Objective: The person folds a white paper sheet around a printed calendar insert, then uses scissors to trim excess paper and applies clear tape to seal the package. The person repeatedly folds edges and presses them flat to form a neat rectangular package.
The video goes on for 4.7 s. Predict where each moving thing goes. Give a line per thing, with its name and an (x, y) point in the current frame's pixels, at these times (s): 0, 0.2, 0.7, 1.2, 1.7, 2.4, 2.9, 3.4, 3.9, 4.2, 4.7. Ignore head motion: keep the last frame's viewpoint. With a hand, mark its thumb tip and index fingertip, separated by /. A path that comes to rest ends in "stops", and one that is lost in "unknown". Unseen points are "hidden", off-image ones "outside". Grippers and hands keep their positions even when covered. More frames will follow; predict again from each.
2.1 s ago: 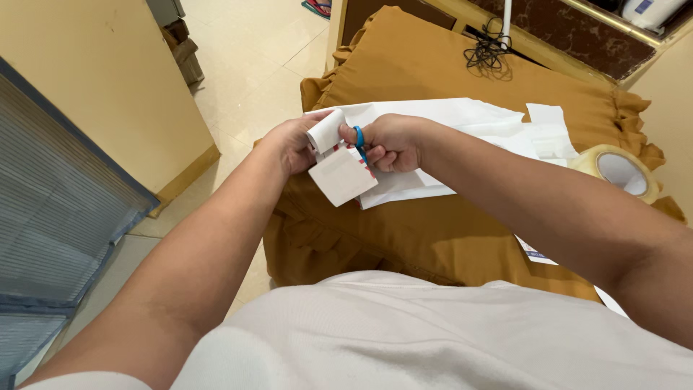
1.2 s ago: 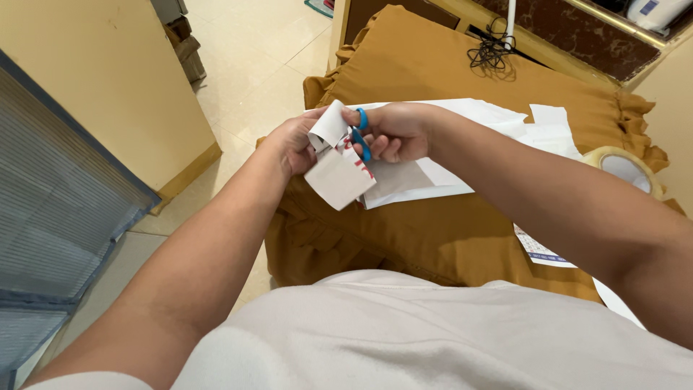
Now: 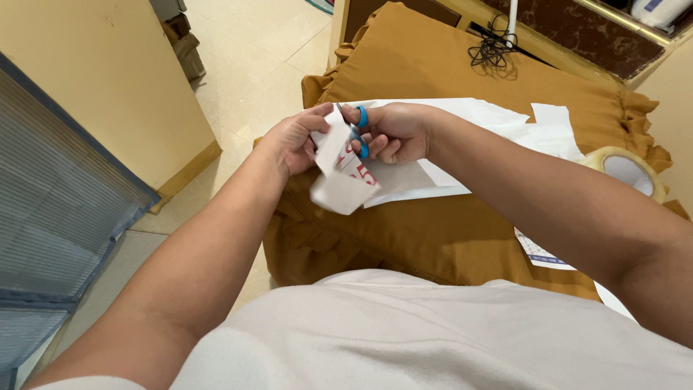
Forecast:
blue-handled scissors: (355, 133) (356, 128) (356, 131) (352, 132) (353, 130) (407, 135) (499, 235) (487, 257) (483, 254) stops
calendar paper strip with red numbers: (341, 171) (344, 170) (346, 172) (344, 175) (346, 174) (330, 167) (404, 183) (480, 203) (462, 209) (491, 227) (556, 236)
white paper-wrapped package: (446, 117) (446, 117) (446, 117) (446, 117) (446, 117) (446, 117) (446, 117) (446, 117) (446, 117) (446, 117) (402, 164)
left hand: (329, 127)/(345, 105) (331, 126)/(333, 104) (330, 124)/(333, 106) (328, 139)/(346, 109) (327, 139)/(333, 111) (311, 128)/(318, 95) (380, 140)/(393, 101) (461, 133)/(479, 90) (448, 170)/(458, 133) (478, 187)/(490, 146) (422, 197)/(431, 119)
right hand: (347, 105)/(357, 133) (342, 111)/(359, 133) (341, 119)/(364, 139) (338, 106)/(361, 131) (335, 115)/(358, 137) (399, 150)/(389, 153) (466, 242)/(479, 228) (475, 252)/(469, 244) (481, 260)/(487, 255) (499, 203)/(493, 191) (550, 203)/(573, 185)

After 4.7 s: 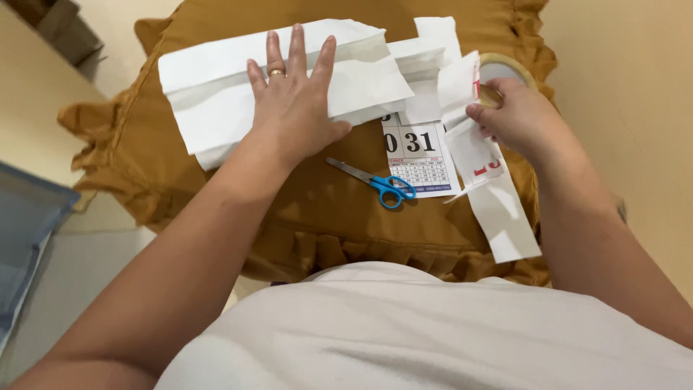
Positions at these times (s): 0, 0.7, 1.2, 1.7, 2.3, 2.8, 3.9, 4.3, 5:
calendar paper strip with red numbers: (473, 139) (473, 83) stops
white paper-wrapped package: (284, 92) (291, 74) (270, 64) (263, 65) (258, 62) (259, 66) stops
left hand: (342, 132)/(329, 40) (291, 131)/(284, 58) (293, 119)/(286, 61) (289, 117)/(293, 82) (260, 104)/(274, 89) (280, 97)/(280, 86) (265, 111)/(276, 91) stops
right hand: (470, 108)/(491, 86) (323, 69)/(313, 38) (310, 95)/(308, 59) (315, 121)/(304, 65) (316, 97)/(310, 91) (291, 103)/(302, 87) (361, 82)/(368, 62) (383, 100)/(395, 69) (382, 103)/(372, 86)

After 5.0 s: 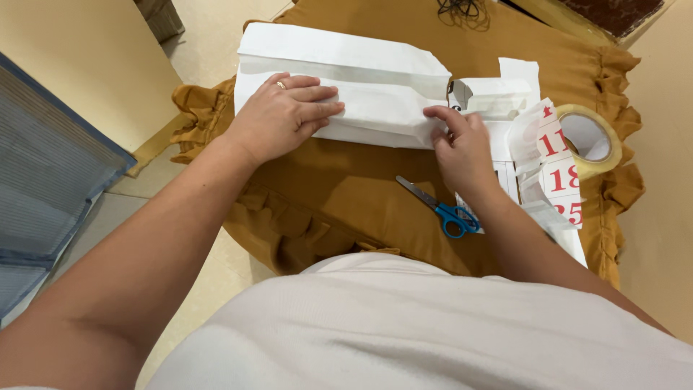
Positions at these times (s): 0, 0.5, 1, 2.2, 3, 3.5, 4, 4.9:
white paper-wrapped package: (343, 85) (340, 84) (337, 85) (330, 88) (331, 83) (324, 82) (342, 72) (355, 69)
left hand: (323, 122)/(339, 107) (319, 123)/(335, 108) (388, 91)/(378, 45) (387, 103)/(376, 70) (392, 110)/(377, 65) (360, 142)/(377, 64) (330, 125)/(382, 66) (324, 52)/(371, 77)
right hand: (437, 133)/(431, 114) (349, 128)/(357, 58) (353, 130)/(348, 79) (394, 82)/(412, 58) (442, 54)/(427, 47) (392, 37)/(389, 35) (410, 52)/(417, 67) (357, 108)/(377, 86)

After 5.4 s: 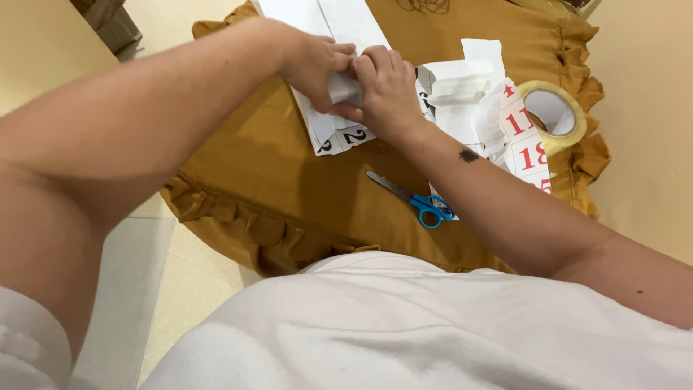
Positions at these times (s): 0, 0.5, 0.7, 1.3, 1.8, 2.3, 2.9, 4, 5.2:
left hand: (321, 113)/(348, 67) (322, 119)/(350, 61) (323, 119)/(351, 60) (311, 119)/(349, 63) (319, 117)/(349, 60) (320, 117)/(350, 61) (321, 119)/(348, 62) (312, 126)/(345, 64) (304, 119)/(344, 64)
right hand: (336, 112)/(354, 70) (333, 112)/(354, 71) (337, 113)/(355, 70) (370, 100)/(374, 67) (368, 102)/(368, 61) (365, 107)/(369, 65) (354, 107)/(367, 58) (353, 111)/(367, 71) (365, 106)/(369, 72)

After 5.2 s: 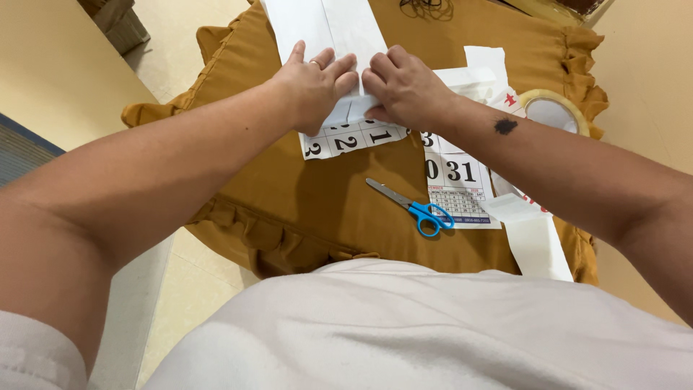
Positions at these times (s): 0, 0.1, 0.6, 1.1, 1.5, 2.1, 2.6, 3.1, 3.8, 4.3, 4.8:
left hand: (310, 128)/(350, 75) (310, 128)/(351, 74) (304, 127)/(349, 73) (335, 132)/(346, 71) (341, 115)/(353, 74) (344, 117)/(353, 77) (345, 118)/(354, 78) (344, 117)/(355, 77) (339, 121)/(348, 75) (331, 122)/(363, 83) (327, 123)/(367, 80)
right hand: (370, 116)/(375, 84) (372, 115)/(375, 83) (375, 112)/(369, 78) (373, 112)/(366, 76) (386, 113)/(368, 73) (379, 117)/(394, 64) (386, 113)/(390, 88) (386, 115)/(399, 115) (382, 126)/(393, 127) (380, 147)/(395, 149) (379, 142)/(388, 131)

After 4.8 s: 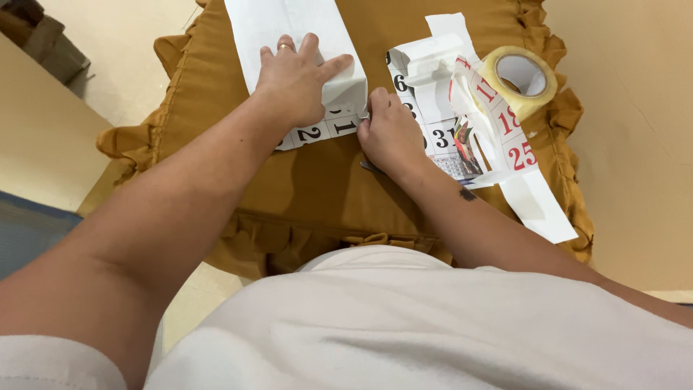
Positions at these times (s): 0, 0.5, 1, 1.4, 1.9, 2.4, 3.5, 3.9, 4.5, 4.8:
right hand: (367, 119)/(375, 106) (387, 116)/(390, 113) (377, 113)/(390, 106) (383, 123)/(394, 119) (361, 98)/(378, 86) (358, 101)/(379, 90) (363, 100)/(373, 87) (365, 98)/(374, 90) (367, 95)/(370, 94) (365, 88)/(374, 97)

